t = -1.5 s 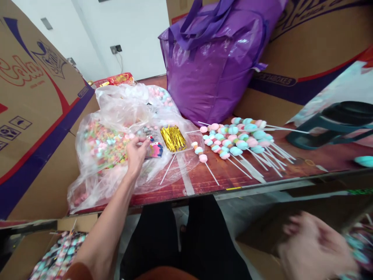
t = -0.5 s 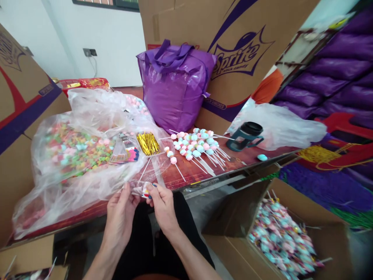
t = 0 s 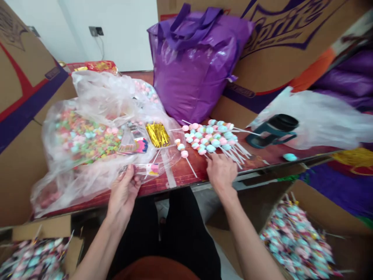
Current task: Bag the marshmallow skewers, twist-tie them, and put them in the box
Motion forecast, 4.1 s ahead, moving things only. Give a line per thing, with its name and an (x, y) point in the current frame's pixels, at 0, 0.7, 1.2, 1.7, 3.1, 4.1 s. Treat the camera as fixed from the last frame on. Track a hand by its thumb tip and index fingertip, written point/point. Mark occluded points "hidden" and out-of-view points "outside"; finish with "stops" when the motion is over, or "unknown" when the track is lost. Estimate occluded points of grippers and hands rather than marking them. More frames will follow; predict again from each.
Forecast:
clear printed candy bag: (143, 170) (130, 172) (128, 183) (124, 177) (112, 168) (121, 158)
pastel marshmallow skewer: hidden (168, 178) (148, 186) (131, 182) (113, 170) (121, 162)
left hand: (134, 165)/(132, 168) (124, 165)/(124, 169) (124, 174)/(127, 175) (130, 175)/(134, 175) (118, 184)/(127, 180) (117, 178)/(118, 178)
right hand: (209, 159)/(209, 157) (193, 193)/(189, 194) (175, 199)/(171, 202) (154, 199)/(149, 204) (135, 178)/(138, 189) (157, 128)/(155, 126)

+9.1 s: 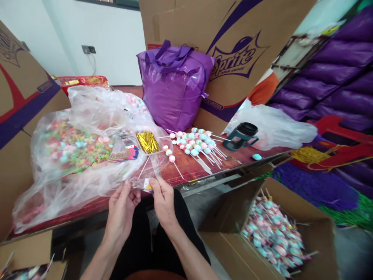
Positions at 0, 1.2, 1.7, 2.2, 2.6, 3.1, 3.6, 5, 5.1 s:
clear printed candy bag: (142, 184) (131, 171) (131, 176) (120, 174) (120, 173) (123, 174) (124, 168) (126, 173) (125, 173)
pastel marshmallow skewer: hidden (175, 149) (164, 173) (143, 175) (134, 182) (133, 183) (132, 181) (131, 184) (130, 183)
left hand: (133, 180)/(132, 185) (127, 167)/(127, 173) (129, 173)/(130, 176) (122, 170)/(122, 175) (123, 173)/(121, 173) (126, 174)/(126, 175) (132, 176)/(133, 176) stops
right hand: (152, 179)/(155, 194) (215, 154)/(214, 156) (206, 179)/(204, 179) (176, 191)/(174, 188) (163, 206)/(161, 214) (156, 211)/(156, 223) (153, 214)/(149, 219) (149, 212)/(149, 224) (146, 212)/(146, 224)

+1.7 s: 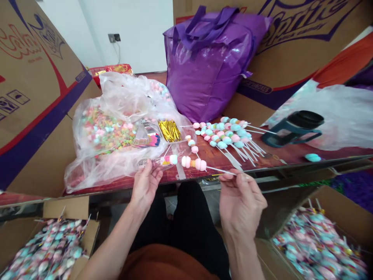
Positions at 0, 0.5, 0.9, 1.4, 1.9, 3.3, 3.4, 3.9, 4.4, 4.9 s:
clear printed candy bag: (153, 162) (143, 159) (143, 158) (146, 159) (147, 153) (148, 158) (148, 158) (148, 155) (138, 159) (141, 163)
pastel marshmallow skewer: (188, 162) (165, 162) (156, 168) (155, 168) (153, 166) (152, 169) (152, 168) (154, 165) (147, 169) (149, 173)
left hand: (150, 159)/(152, 162) (146, 155)/(145, 159) (146, 158)/(144, 158) (149, 159)/(149, 160) (155, 162)/(155, 162) (152, 160)/(152, 161) (154, 161)/(153, 162) (159, 164)/(160, 167) (142, 152)/(144, 156) (144, 155)/(144, 159)
right hand: (239, 173)/(236, 174) (198, 182)/(197, 178) (183, 194)/(180, 201) (176, 198)/(176, 209) (173, 200)/(169, 203) (169, 197)/(169, 208) (167, 197)/(166, 208) (172, 195)/(168, 199) (171, 193)/(170, 204) (171, 200)/(171, 207)

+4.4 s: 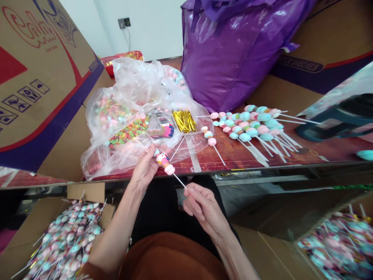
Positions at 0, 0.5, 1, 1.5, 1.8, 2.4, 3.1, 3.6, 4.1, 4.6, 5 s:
clear printed candy bag: (153, 149) (155, 153) (152, 155) (151, 155) (154, 152) (156, 150) (156, 150) (157, 151) (168, 144) (169, 145) (166, 147)
pastel marshmallow skewer: (161, 159) (163, 163) (160, 164) (158, 162) (157, 157) (158, 155) (157, 153) (158, 153) (167, 145) stops
left hand: (157, 142)/(158, 146) (159, 145)/(158, 149) (156, 145)/(158, 154) (155, 144)/(158, 153) (160, 146)/(162, 154) (161, 148)/(165, 154) (161, 150)/(166, 155) (165, 155)/(169, 160) (167, 158)/(166, 157) (166, 159)/(169, 161) (168, 166)/(168, 168)
right hand: (187, 185)/(186, 196) (187, 192)/(188, 199) (185, 191)/(183, 198) (181, 187)/(177, 191) (177, 181)/(175, 188) (175, 175)/(173, 183) (168, 174)/(167, 183) (171, 170)/(169, 180) (171, 174)/(170, 183) (174, 173)/(173, 180) (175, 172)/(174, 181)

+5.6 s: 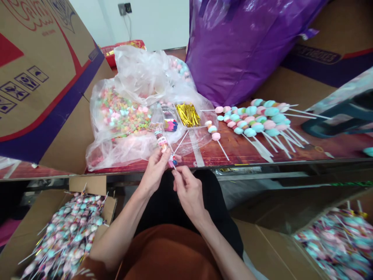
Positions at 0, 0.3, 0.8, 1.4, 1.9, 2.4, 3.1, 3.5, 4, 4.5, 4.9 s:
clear printed candy bag: (164, 145) (165, 146) (161, 143) (163, 134) (154, 128) (156, 128) (159, 129) (158, 128) (179, 136) (183, 139) (192, 144)
pastel marshmallow skewer: (164, 145) (165, 146) (161, 143) (163, 135) (154, 131) (157, 130) (160, 131) (159, 129) (179, 137) (182, 141) (192, 144)
gold twist tie: hidden hidden hidden hidden hidden hidden hidden (191, 110) (175, 153) (178, 156) (181, 161)
left hand: (169, 148)/(173, 153) (175, 154)/(177, 159) (168, 152)/(171, 153) (168, 153)/(175, 153) (155, 142)/(155, 148) (157, 143)/(158, 145) (160, 143)/(155, 144) (161, 141)/(155, 143) (175, 151)/(172, 156) (178, 152)/(173, 158) (184, 158)/(181, 161)
right hand: (175, 172)/(172, 178) (174, 174)/(171, 184) (173, 171)/(170, 181) (169, 156)/(170, 172) (188, 119)/(186, 121) (188, 117)/(187, 118) (190, 116)/(188, 114) (191, 112)/(188, 109) (177, 153)/(179, 154) (179, 157)/(179, 162) (184, 160)/(183, 162)

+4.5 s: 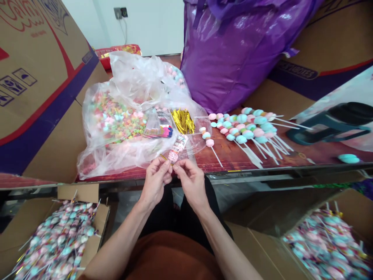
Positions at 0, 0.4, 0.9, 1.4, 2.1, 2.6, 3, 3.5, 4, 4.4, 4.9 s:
clear printed candy bag: (178, 147) (186, 153) (180, 149) (176, 157) (288, 172) hidden hidden hidden hidden hidden hidden
pastel marshmallow skewer: (177, 149) (186, 153) (180, 150) (176, 158) (288, 172) hidden hidden hidden hidden hidden hidden
gold twist tie: (173, 164) (176, 169) (180, 171) (180, 177) (275, 193) hidden hidden hidden hidden hidden hidden
clear printed candy bag: hidden hidden hidden hidden hidden (158, 121) (176, 161) (187, 160) (174, 149) (168, 142) (169, 144)
small blue marshmallow: hidden hidden hidden hidden hidden hidden hidden hidden hidden (197, 141) (185, 152)
left hand: (173, 161)/(168, 166) (179, 167)/(176, 169) (180, 165)/(175, 168) (173, 159)/(184, 169) (186, 140)/(189, 140) (162, 118)/(162, 120) (173, 163)/(173, 163) (184, 152)/(178, 158) (173, 142)/(166, 152) (179, 143)/(177, 148) (186, 148)/(183, 146)
right hand: (174, 165)/(174, 170) (179, 168)/(178, 170) (187, 172)/(177, 168) (187, 172)/(183, 177) (271, 200)/(267, 200) (238, 176)/(235, 173) (181, 157)/(178, 159) (199, 154)/(198, 170) (216, 122)/(211, 121) (206, 143)/(197, 137) (214, 147)/(212, 146)

